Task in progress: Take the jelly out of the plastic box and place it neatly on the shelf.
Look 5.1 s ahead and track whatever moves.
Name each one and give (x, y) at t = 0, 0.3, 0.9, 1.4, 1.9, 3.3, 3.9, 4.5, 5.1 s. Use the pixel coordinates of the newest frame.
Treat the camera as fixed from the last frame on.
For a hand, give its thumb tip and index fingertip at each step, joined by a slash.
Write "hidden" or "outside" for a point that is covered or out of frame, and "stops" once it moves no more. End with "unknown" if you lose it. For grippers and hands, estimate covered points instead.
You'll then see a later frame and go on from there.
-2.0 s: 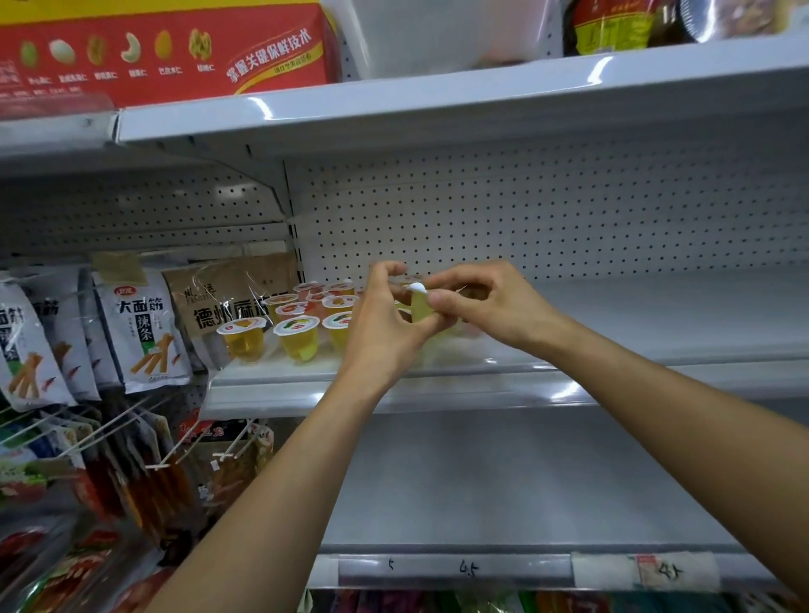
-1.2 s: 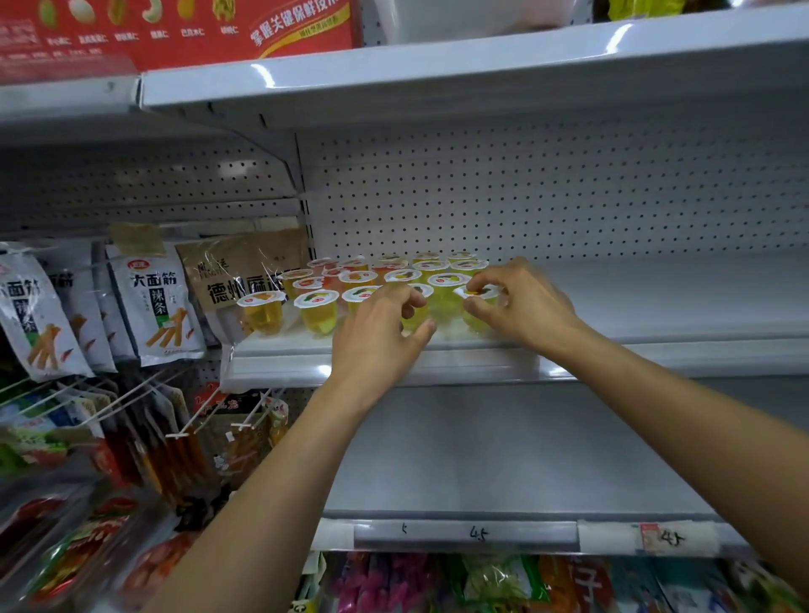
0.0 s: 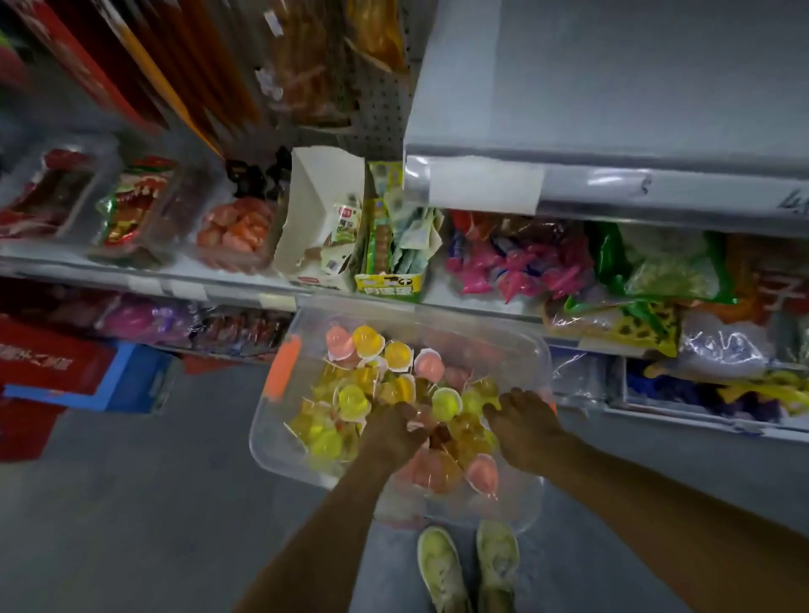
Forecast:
green jelly cup: hidden (473, 399) (477, 405) (588, 276) hidden hidden hidden hidden hidden
green jelly cup: (446, 404) (446, 404) (448, 390) (469, 256) hidden hidden hidden hidden hidden
left hand: (429, 430)/(417, 419) (460, 412)/(433, 384) (447, 404)/(435, 371) (502, 273)/(445, 231) unknown
right hand: (511, 437)/(495, 414) (490, 422)/(481, 408) (464, 420)/(469, 386) (577, 277)/(591, 247) unknown

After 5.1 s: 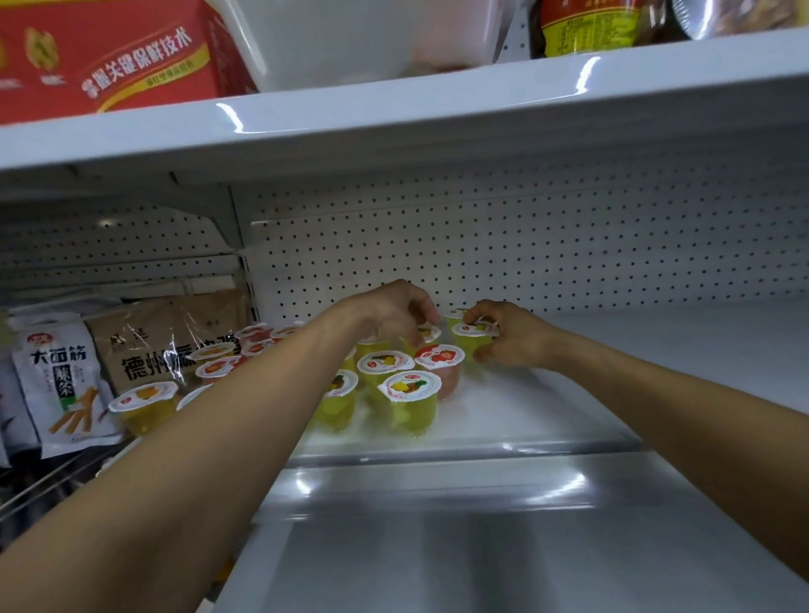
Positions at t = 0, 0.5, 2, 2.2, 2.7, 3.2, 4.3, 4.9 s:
green jelly cup: hidden hidden outside outside outside outside (505, 362) (500, 364)
orange jelly cup: hidden hidden hidden hidden outside outside (382, 348) (423, 330)
left hand: (419, 350)/(433, 327) (418, 324)/(428, 307) outside outside outside outside (414, 343)/(381, 320) (453, 327)/(416, 300)
right hand: (475, 355)/(463, 321) (473, 325)/(472, 297) outside outside outside outside (496, 374)/(491, 334) (489, 377)/(483, 344)

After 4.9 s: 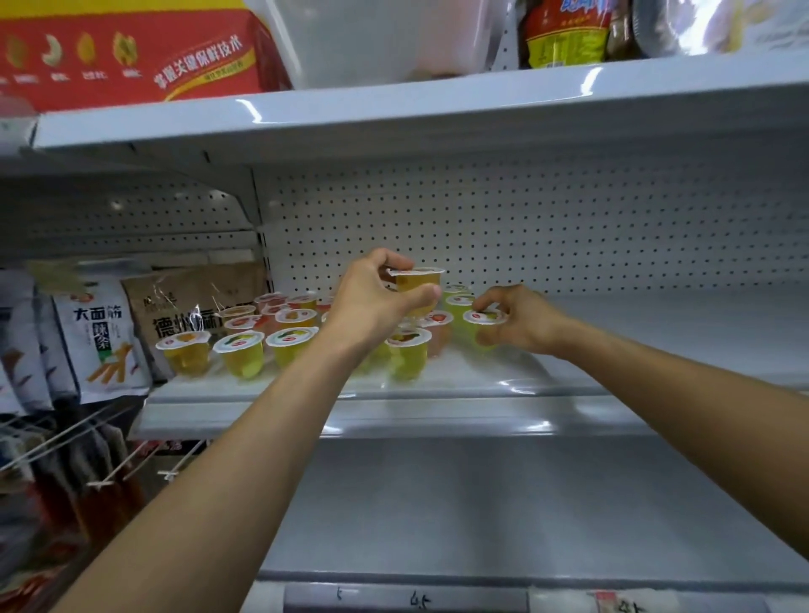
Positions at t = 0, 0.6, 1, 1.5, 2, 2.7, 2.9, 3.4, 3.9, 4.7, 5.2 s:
orange jelly cup: (418, 289) (453, 308) (463, 347) stops
pink jelly cup: outside outside outside outside outside outside outside outside outside (244, 446) (463, 267)
orange jelly cup: hidden hidden hidden hidden hidden hidden hidden outside outside (169, 457) (390, 269)
left hand: (443, 287)/(414, 265) (460, 321)/(423, 270) (424, 349)/(412, 323) (413, 358)/(404, 322) (215, 573)/(222, 533) outside outside outside outside (193, 442)/(198, 421) (410, 255)/(399, 248)
right hand: (473, 337)/(471, 310) (445, 304)/(445, 288) (452, 345)/(455, 328) (449, 343)/(453, 307) (260, 565)/(265, 523) outside outside outside outside (242, 437)/(262, 418) (455, 265)/(465, 236)

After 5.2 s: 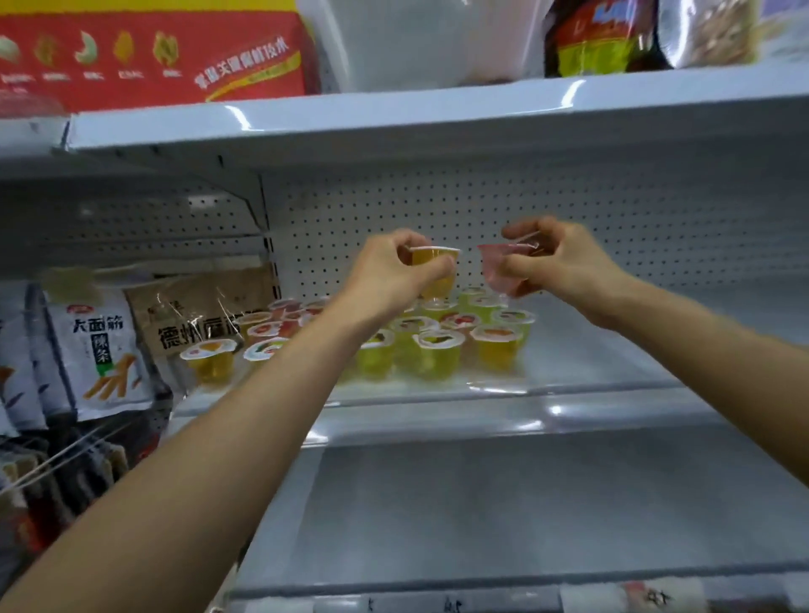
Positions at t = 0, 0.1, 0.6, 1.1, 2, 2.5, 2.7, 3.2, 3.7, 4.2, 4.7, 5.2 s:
pink jelly cup: (504, 267) (523, 257) (520, 288) stops
orange jelly cup: (434, 270) (445, 263) (466, 262) (476, 263) (532, 305) stops
left hand: (455, 256)/(440, 249) (466, 252)/(450, 241) (483, 257)/(466, 240) (495, 251)/(469, 245) (492, 299)/(490, 295) (501, 281)/(494, 266) (492, 309)/(485, 281) (331, 532)/(328, 497) outside outside outside outside
right hand: (496, 266)/(503, 237) (510, 255)/(515, 228) (509, 291)/(517, 277) (506, 287)/(508, 270) (521, 315)/(522, 295) (544, 289)/(538, 267) (537, 304)/(527, 280) (377, 524)/(361, 498) outside outside outside outside

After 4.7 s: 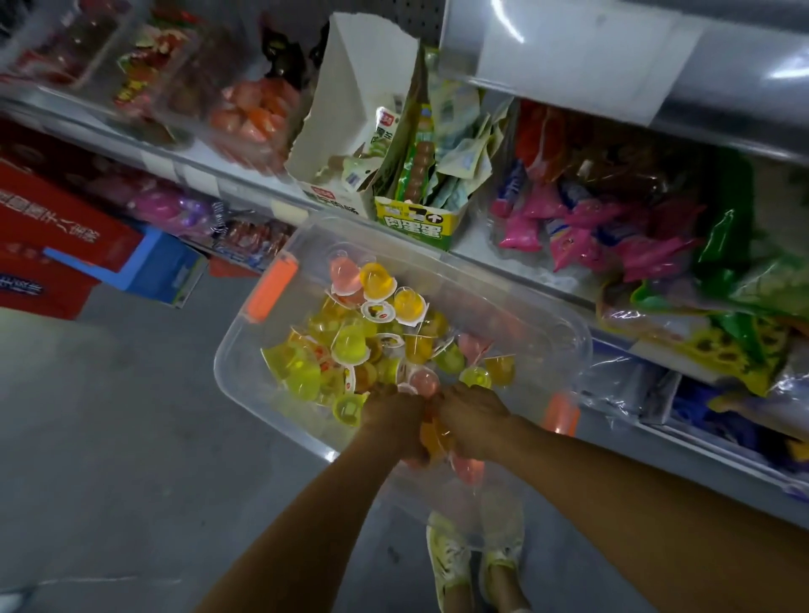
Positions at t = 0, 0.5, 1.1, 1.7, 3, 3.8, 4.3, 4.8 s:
orange jelly cup: (434, 437) (497, 383) hidden hidden hidden hidden hidden hidden
left hand: (420, 457)/(417, 414) (444, 396)/(421, 397) unknown
right hand: (455, 443)/(433, 402) (466, 406)/(485, 384) unknown

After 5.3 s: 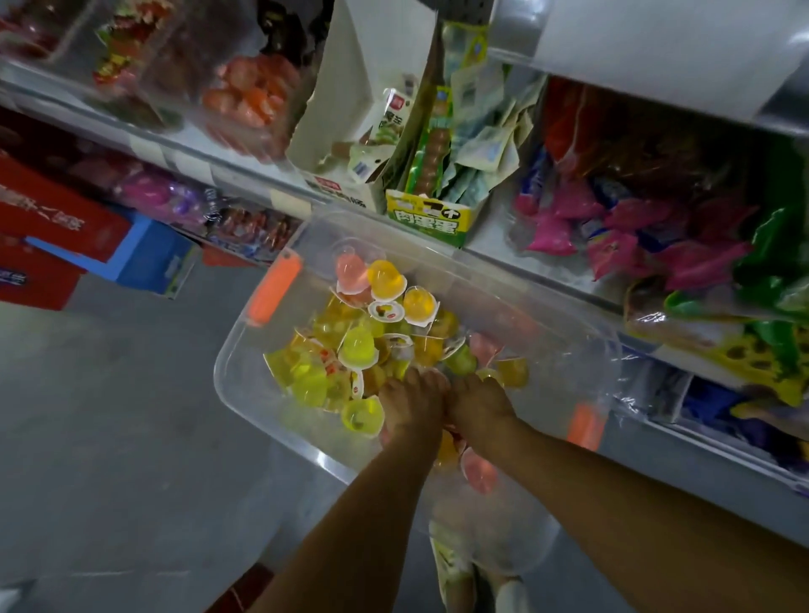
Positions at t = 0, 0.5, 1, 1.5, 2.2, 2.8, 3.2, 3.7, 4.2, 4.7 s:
orange jelly cup: (472, 416) (464, 406) (576, 431) hidden hidden hidden hidden hidden hidden hidden
orange jelly cup: hidden (425, 392) (501, 364) hidden hidden hidden hidden hidden hidden hidden
left hand: (430, 393)/(425, 375) (446, 396)/(422, 379) (488, 344)/(486, 345) unknown
right hand: (448, 401)/(448, 391) (443, 420)/(453, 377) (554, 443)/(556, 427) unknown

